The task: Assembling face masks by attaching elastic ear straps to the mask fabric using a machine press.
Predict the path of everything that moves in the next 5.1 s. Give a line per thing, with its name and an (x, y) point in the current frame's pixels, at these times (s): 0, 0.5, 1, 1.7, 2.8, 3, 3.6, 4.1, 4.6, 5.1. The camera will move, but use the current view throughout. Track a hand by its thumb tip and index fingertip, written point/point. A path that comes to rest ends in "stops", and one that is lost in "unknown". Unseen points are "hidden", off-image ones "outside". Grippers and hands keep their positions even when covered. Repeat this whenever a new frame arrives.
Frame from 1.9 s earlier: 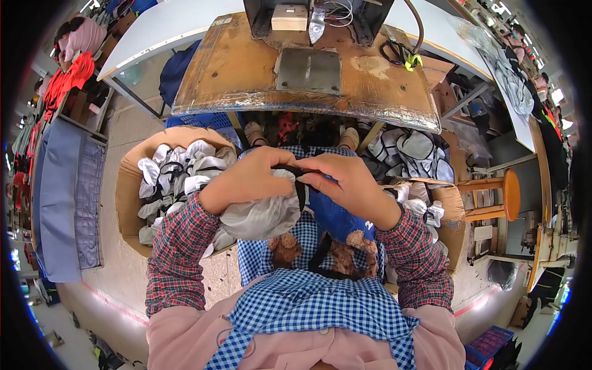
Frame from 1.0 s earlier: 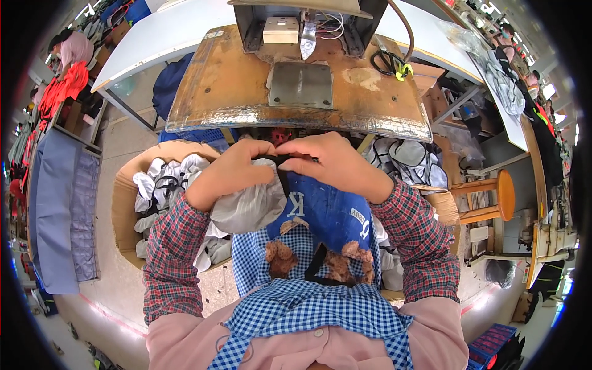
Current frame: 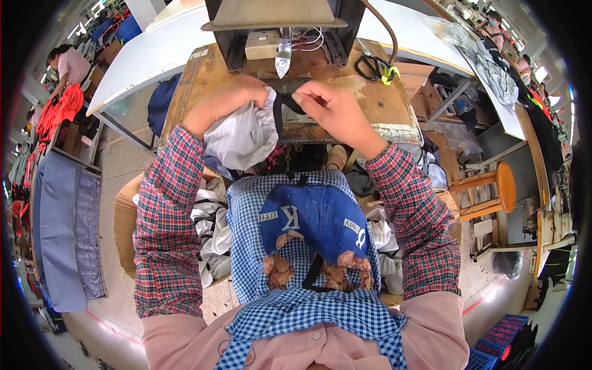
white fabric mask with black elastic trim: (244, 133) (242, 115) (242, 116) (241, 116) (258, 161) (252, 188) (253, 166) (267, 128) (270, 124) (273, 123)
left hand: (258, 103)/(259, 102) (259, 88)/(252, 86) (258, 86)/(251, 87) (257, 84)/(259, 86) (254, 161)/(261, 132) (254, 154)/(260, 150) (263, 130)/(265, 130) (268, 92)/(273, 91) (267, 85)/(272, 85) (266, 84)/(271, 84)
right hand: (300, 100)/(301, 99) (299, 84)/(300, 84) (300, 82)/(301, 82) (302, 79)/(303, 82) (272, 141)/(271, 149) (279, 150)/(279, 157) (291, 119)/(286, 126) (297, 81)/(289, 89) (297, 75)/(290, 82) (298, 74)/(291, 80)

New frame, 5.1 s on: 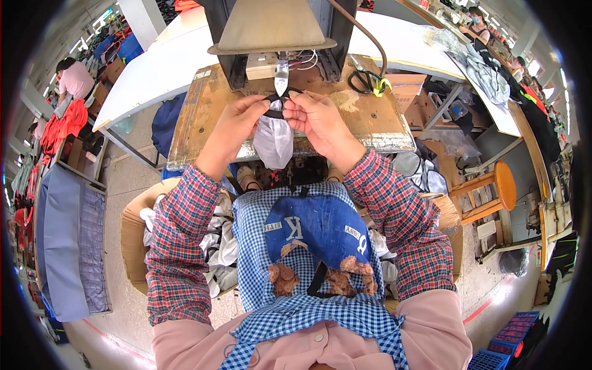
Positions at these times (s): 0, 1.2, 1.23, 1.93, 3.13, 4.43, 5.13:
white fabric mask with black elastic trim: (274, 138) (259, 147) (257, 150) (258, 158) (254, 163) (254, 152) (255, 135)
left hand: (266, 102)/(271, 103) (249, 104)/(257, 102) (249, 106)/(258, 105) (265, 121)/(269, 121) (264, 126)/(268, 128) (263, 117)/(266, 119) (265, 98)/(265, 106)
right hand: (295, 93)/(289, 98) (297, 110)/(293, 123) (296, 115)/(294, 123) (294, 121)/(293, 118) (297, 119)/(295, 121) (294, 118)/(293, 123) (297, 92)/(295, 97)

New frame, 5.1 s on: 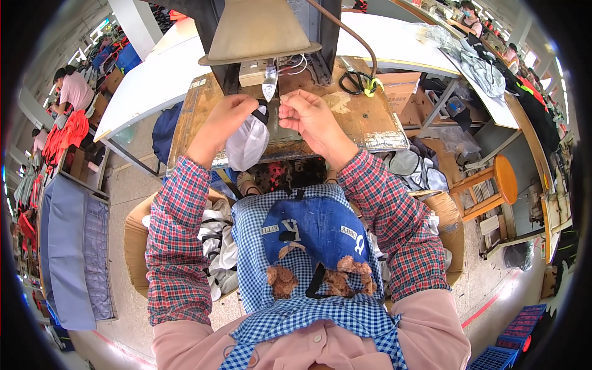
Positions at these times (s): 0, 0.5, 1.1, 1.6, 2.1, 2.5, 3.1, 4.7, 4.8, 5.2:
white fabric mask with black elastic trim: (248, 141) (249, 138) (348, 180) (416, 231) hidden hidden hidden hidden hidden hidden
left hand: (255, 104)/(256, 112) (254, 102)/(257, 109) (299, 179)/(299, 169) (285, 240)/(287, 234) (259, 186)/(257, 175) (259, 187)/(258, 183) (260, 187)/(259, 184) (258, 176)/(255, 175) (258, 176)/(255, 175) (226, 203)/(228, 198)
right hand: (286, 97)/(284, 102) (288, 93)/(287, 98) (365, 170)/(358, 162) (389, 235)/(398, 219) (393, 245)/(402, 236) (394, 246)/(400, 239) (362, 245)/(367, 230) (393, 233)/(399, 219) (402, 225)/(411, 210) (395, 226)/(400, 216)

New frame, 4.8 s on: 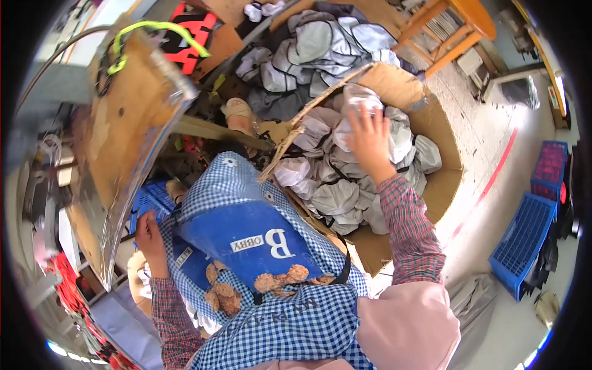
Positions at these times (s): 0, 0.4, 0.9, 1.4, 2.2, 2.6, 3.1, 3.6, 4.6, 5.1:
white fabric mask with black elastic trim: hidden hidden hidden hidden (163, 250) (142, 276) (150, 293) (176, 301) (135, 281) (99, 248)
left hand: (150, 216)/(151, 212) (156, 251)/(154, 245) (172, 262)/(167, 261) (153, 265)/(152, 262) (182, 247)/(178, 246) (139, 282)/(142, 280) (140, 299)/(138, 290) (176, 298)/(154, 284) (130, 274)/(128, 261) (86, 234)/(92, 234)
right hand: (355, 135)/(357, 110) (345, 142)/(344, 125) (301, 155)/(289, 146) (275, 177)/(266, 170) (215, 235)/(207, 230) (197, 252)/(187, 249) (163, 292)/(160, 278) (159, 288)/(158, 281) (125, 267)/(123, 261) (82, 218)/(87, 210)

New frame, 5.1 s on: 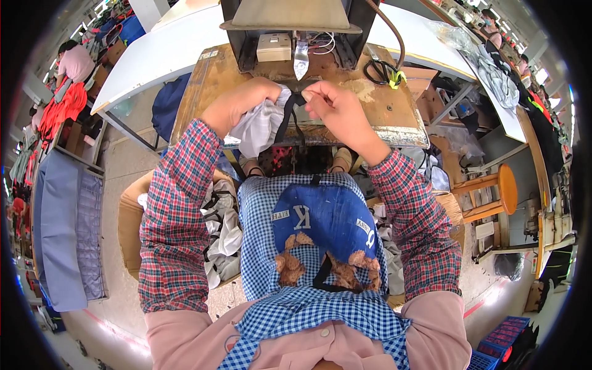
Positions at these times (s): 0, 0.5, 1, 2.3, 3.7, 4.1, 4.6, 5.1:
white fabric mask with black elastic trim: (264, 124) (267, 107) (265, 107) (287, 181) (280, 142) (283, 129) (284, 125) (286, 124)
left hand: (280, 104)/(279, 111) (282, 83)/(287, 86) (276, 82)/(278, 86) (290, 169)/(291, 157) (287, 109)/(287, 110) (284, 97)/(288, 96) (288, 90)/(292, 89) (287, 90)/(292, 88)
right hand: (306, 98)/(306, 99) (310, 78)/(307, 79) (310, 76)/(308, 78) (305, 153)/(299, 159) (312, 100)/(306, 108) (311, 87)/(306, 96) (310, 79)/(305, 86) (310, 78)/(307, 86)

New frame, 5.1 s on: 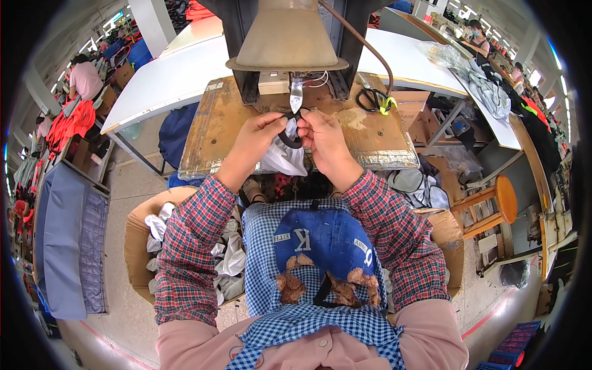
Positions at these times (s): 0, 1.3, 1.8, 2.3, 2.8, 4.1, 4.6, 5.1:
white fabric mask with black elastic trim: (285, 154) (287, 152) (282, 154) (390, 229) hidden hidden hidden hidden
white fabric mask with black elastic trim: hidden hidden hidden hidden (168, 263) (269, 238) (289, 244) (287, 259)
long black elastic offcut: hidden hidden (312, 141) (282, 235) hidden hidden hidden hidden
left hand: (284, 123)/(290, 120) (285, 121)/(290, 119) (278, 124)/(285, 124) (380, 284)/(398, 242) (176, 257)/(170, 256) (266, 235)/(265, 218) (285, 244)/(277, 232) (283, 244)/(290, 238)
right hand: (305, 111)/(303, 118) (306, 109)/(306, 118) (316, 111)/(316, 121) (315, 219)/(316, 228) (331, 192)/(324, 190) (280, 227)/(276, 218) (299, 225)/(297, 220) (311, 244)/(293, 231)

